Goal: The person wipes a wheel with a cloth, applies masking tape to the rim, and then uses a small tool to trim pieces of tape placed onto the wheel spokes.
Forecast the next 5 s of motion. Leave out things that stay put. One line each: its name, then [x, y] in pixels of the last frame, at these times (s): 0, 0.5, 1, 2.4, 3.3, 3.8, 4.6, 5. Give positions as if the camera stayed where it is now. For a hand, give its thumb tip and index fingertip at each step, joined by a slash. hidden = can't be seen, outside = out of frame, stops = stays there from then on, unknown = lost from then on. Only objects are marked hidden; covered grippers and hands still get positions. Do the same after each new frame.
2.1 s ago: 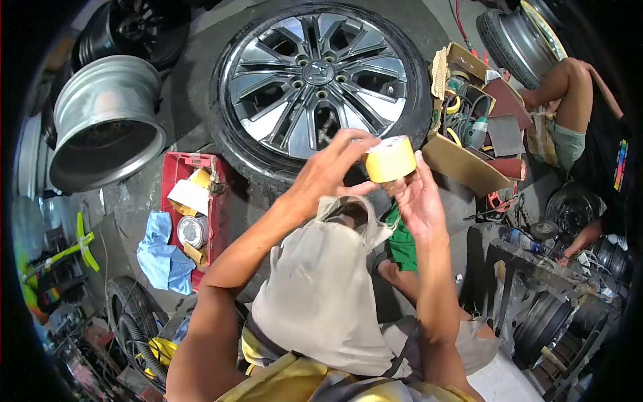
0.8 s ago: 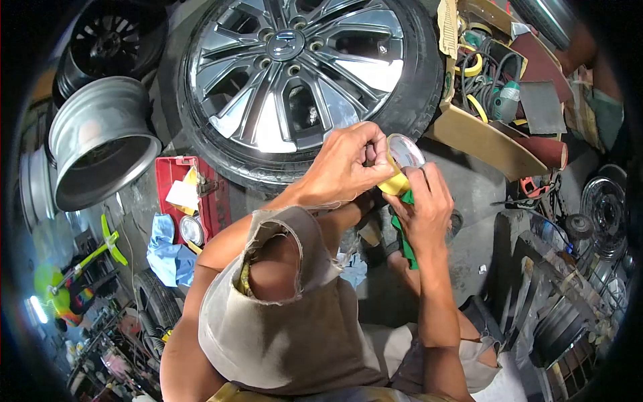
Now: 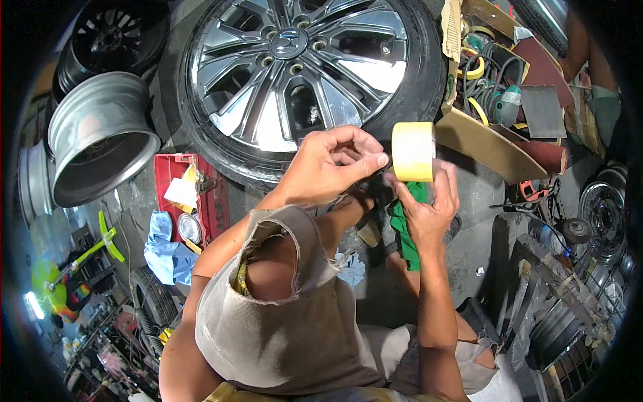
yellow masking tape roll: [413, 152] [380, 151] [381, 165] [386, 173] [413, 197] [400, 181] [408, 172] [407, 175]
strip of masking tape: hidden hidden hidden hidden [330, 116] [334, 107] [336, 106] [346, 111]
left hand: [379, 161]/[378, 152] [379, 141]/[372, 166] [386, 183]/[381, 171] [367, 169]/[363, 163] [310, 93]/[308, 96] [318, 81]/[310, 80] [319, 82]/[307, 82] [314, 110]/[334, 83]
right hand: [396, 181]/[419, 169] [403, 177]/[421, 156] [402, 177]/[406, 175] [372, 182]/[393, 168] [392, 206]/[415, 196] [380, 182]/[404, 180] [389, 173]/[415, 173] [389, 174]/[407, 146]

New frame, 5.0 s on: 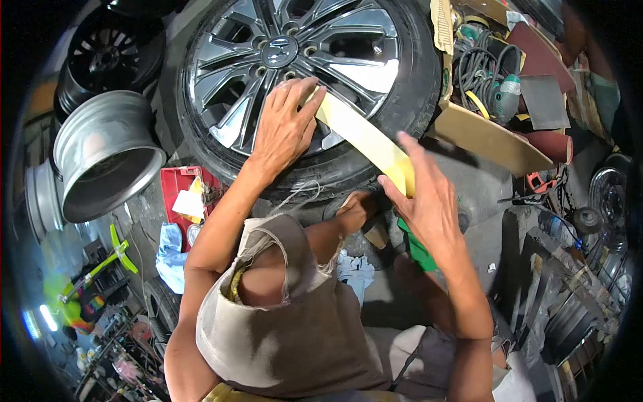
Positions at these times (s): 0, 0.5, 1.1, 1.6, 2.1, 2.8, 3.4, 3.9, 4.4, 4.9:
yellow masking tape roll: [406, 177] [404, 174] [401, 181] [398, 186] [381, 196] [391, 197] [368, 202] [370, 201] [366, 202] [382, 208]
left hand: [310, 117]/[326, 88] [305, 122]/[326, 90] [313, 135]/[344, 102] [320, 134]/[353, 110] [318, 136]/[355, 112] [339, 131]/[347, 110] [337, 135]/[354, 118] [344, 133]/[353, 118] [352, 137]/[349, 104] [343, 141]/[337, 98]
right hand: [388, 177]/[404, 146] [392, 184]/[389, 154] [390, 191]/[387, 152] [387, 194]/[384, 153] [366, 202]/[378, 160] [379, 202]/[386, 158] [352, 205]/[366, 169] [356, 206]/[370, 166] [351, 206]/[369, 169] [375, 200]/[398, 189]

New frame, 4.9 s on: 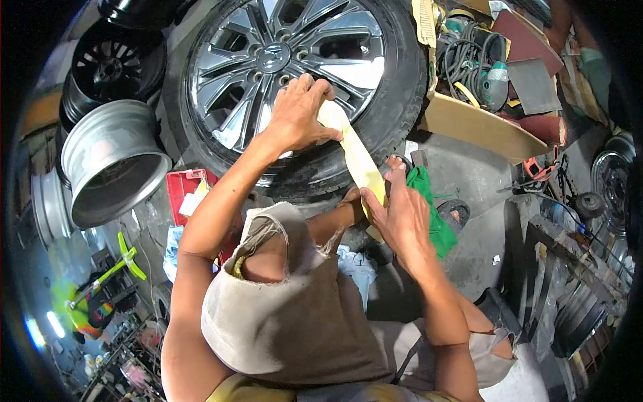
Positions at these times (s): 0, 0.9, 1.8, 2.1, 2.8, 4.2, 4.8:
yellow masking tape roll: [376, 197] [325, 219] [366, 207] [340, 189] [374, 155] [359, 143] [363, 143]
strip of masking tape: [332, 113] [310, 94] [324, 106] stops
strip of masking tape: hidden hidden [332, 163] [313, 141] [318, 141] [311, 134] [329, 135]
left hand: [336, 136]/[328, 97] [353, 122]/[324, 127] [318, 142]/[311, 145] [304, 118]/[295, 122] [300, 131]/[298, 134] [304, 144]/[295, 148] [331, 156]/[330, 125]
right hand: [368, 189]/[391, 179] [335, 226]/[338, 221] [347, 201]/[357, 189] [334, 194]/[341, 155] [374, 168]/[365, 147] [367, 153]/[347, 130] [368, 156]/[354, 130]

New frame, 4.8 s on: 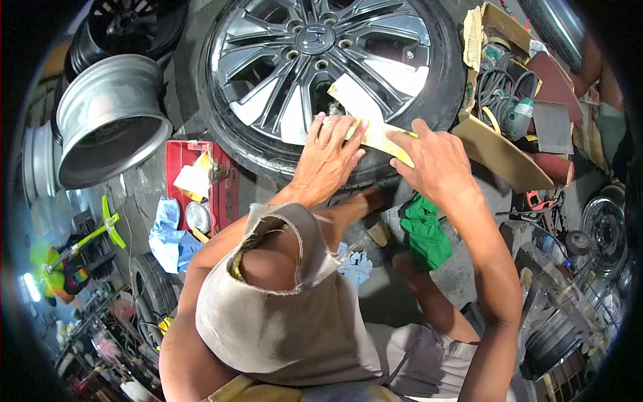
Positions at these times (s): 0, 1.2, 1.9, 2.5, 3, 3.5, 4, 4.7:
yellow masking tape roll: [408, 151] [461, 213] [496, 197] stops
small flat grey blade: hidden hidden [413, 171] [370, 141] [376, 144] [382, 132] [381, 131] [438, 169]
strip of masking tape: [367, 134] [352, 127] stops
left hand: [358, 154]/[367, 123] [349, 75]/[347, 46] [356, 102]/[347, 103] [372, 131]/[351, 124] [370, 141]/[367, 136] [365, 138]/[355, 141] [375, 130]/[365, 131] [368, 129]/[343, 133]
right hand: [399, 162]/[391, 133] [456, 199]/[460, 195] [415, 181]/[415, 176] [366, 141]/[367, 147] [379, 149]/[381, 150] [389, 134]/[392, 135] [384, 132]/[392, 136] [450, 154]/[448, 159]

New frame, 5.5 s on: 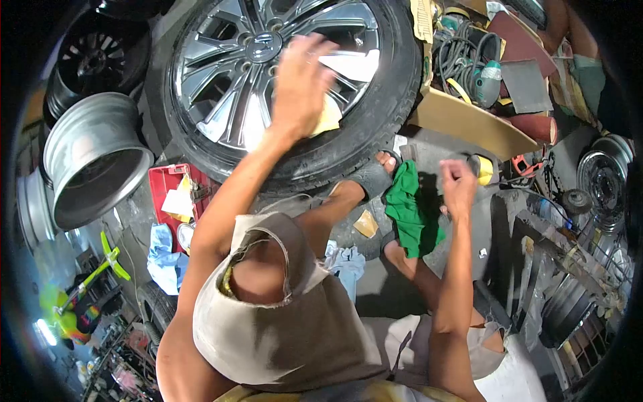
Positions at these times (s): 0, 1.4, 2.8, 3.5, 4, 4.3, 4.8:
yellow masking tape roll: [482, 170] [393, 207] [249, 178] [430, 206] [458, 192] stops
small flat grey blade: [408, 153] [408, 153] [408, 153] [408, 153] [412, 155] [410, 154] [367, 100]
left hand: [333, 73]/[332, 48] [394, 200]/[388, 198] [289, 167]/[308, 141] [372, 162]/[378, 154] [343, 122]/[348, 114] [350, 123]/[361, 101] [342, 48]/[335, 43]
right hand: [440, 163]/[443, 165] [420, 194]/[419, 175] [315, 128]/[312, 123] [420, 207]/[438, 206] [404, 156]/[418, 149] [405, 155]/[412, 148] [368, 115]/[366, 98]

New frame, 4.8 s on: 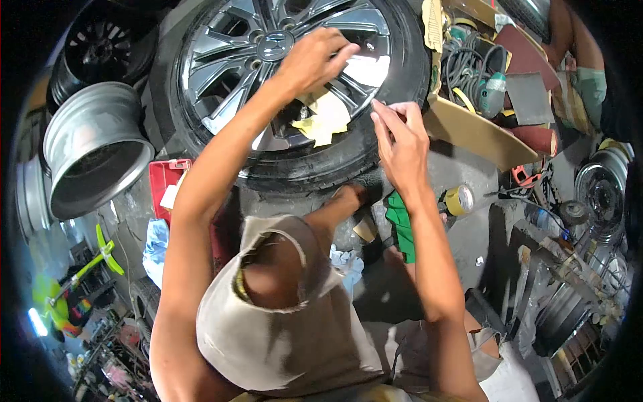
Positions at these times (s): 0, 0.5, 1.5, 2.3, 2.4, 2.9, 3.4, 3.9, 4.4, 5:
small flat grey blade: [376, 105] [361, 97] [370, 97] [362, 99] [359, 105] [358, 106] [360, 108] [361, 110] [365, 107] [369, 100]
left hand: [355, 52]/[348, 47] [367, 61]/[355, 56] [369, 61]/[358, 56] [371, 66]/[357, 55] [371, 65]/[358, 55] [370, 63]/[358, 57] [371, 69]/[358, 54] [378, 82]/[359, 54] [382, 79]/[361, 54] [381, 70]/[358, 54]
right hand: [378, 119]/[376, 103] [361, 115]/[366, 97] [365, 108]/[373, 97] [360, 118]/[362, 107] [364, 112]/[366, 101] [358, 119]/[361, 109] [358, 119]/[364, 110] [356, 121]/[363, 110] [360, 119]/[369, 107] [364, 112]/[370, 100]

